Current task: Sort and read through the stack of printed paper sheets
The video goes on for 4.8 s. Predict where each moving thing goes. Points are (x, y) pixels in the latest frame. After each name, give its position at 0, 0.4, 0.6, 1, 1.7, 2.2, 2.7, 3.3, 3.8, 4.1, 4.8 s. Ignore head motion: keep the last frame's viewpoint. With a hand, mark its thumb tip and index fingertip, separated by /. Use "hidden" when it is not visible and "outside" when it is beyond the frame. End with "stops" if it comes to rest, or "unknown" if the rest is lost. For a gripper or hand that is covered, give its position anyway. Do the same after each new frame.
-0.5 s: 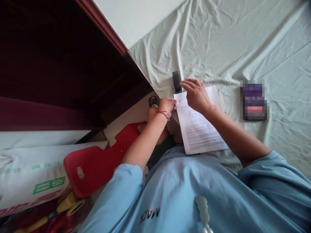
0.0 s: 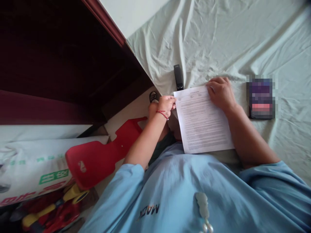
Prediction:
right hand: (209, 87)/(202, 88) (211, 89)/(204, 87) (211, 88)/(204, 84) (212, 86)/(205, 85) (211, 86)/(205, 84) (212, 87)/(206, 85) (212, 87)/(205, 84) (203, 104)/(200, 105) (204, 108)/(197, 108) (202, 107)/(197, 108) (204, 108)/(197, 107)

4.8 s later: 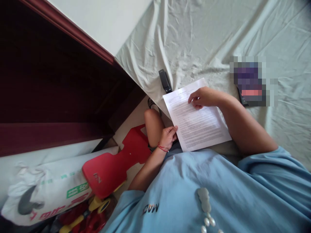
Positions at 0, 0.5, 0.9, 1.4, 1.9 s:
left hand: (180, 126)/(177, 133) (181, 129)/(180, 134) (182, 131)/(182, 134) (183, 136)/(182, 134) (182, 132)/(180, 135)
right hand: (195, 104)/(188, 105) (195, 104)/(188, 105) (195, 103)/(189, 105) (195, 103)/(189, 105) (199, 101)/(195, 102)

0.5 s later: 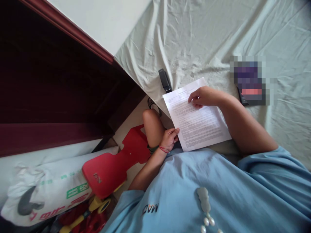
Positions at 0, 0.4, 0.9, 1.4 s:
left hand: (181, 129)/(181, 133) (182, 131)/(182, 133) (183, 135)/(183, 134) (182, 132)/(180, 135)
right hand: (196, 103)/(189, 105) (195, 103)/(189, 105) (195, 103)/(189, 105) (199, 101)/(196, 101)

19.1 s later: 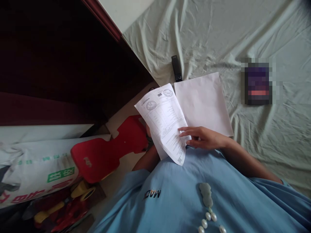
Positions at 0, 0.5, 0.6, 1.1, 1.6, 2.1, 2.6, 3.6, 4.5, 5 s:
printed white paper sheets: (164, 122) (165, 121) (167, 122) (196, 112) (198, 106) (202, 103) (202, 108) stops
right hand: (186, 144)/(178, 139) (183, 147)/(177, 129) (186, 139)/(179, 129) (217, 120)/(222, 115) (224, 122)/(225, 121) (205, 117)/(199, 115) (201, 107)/(196, 97) unknown

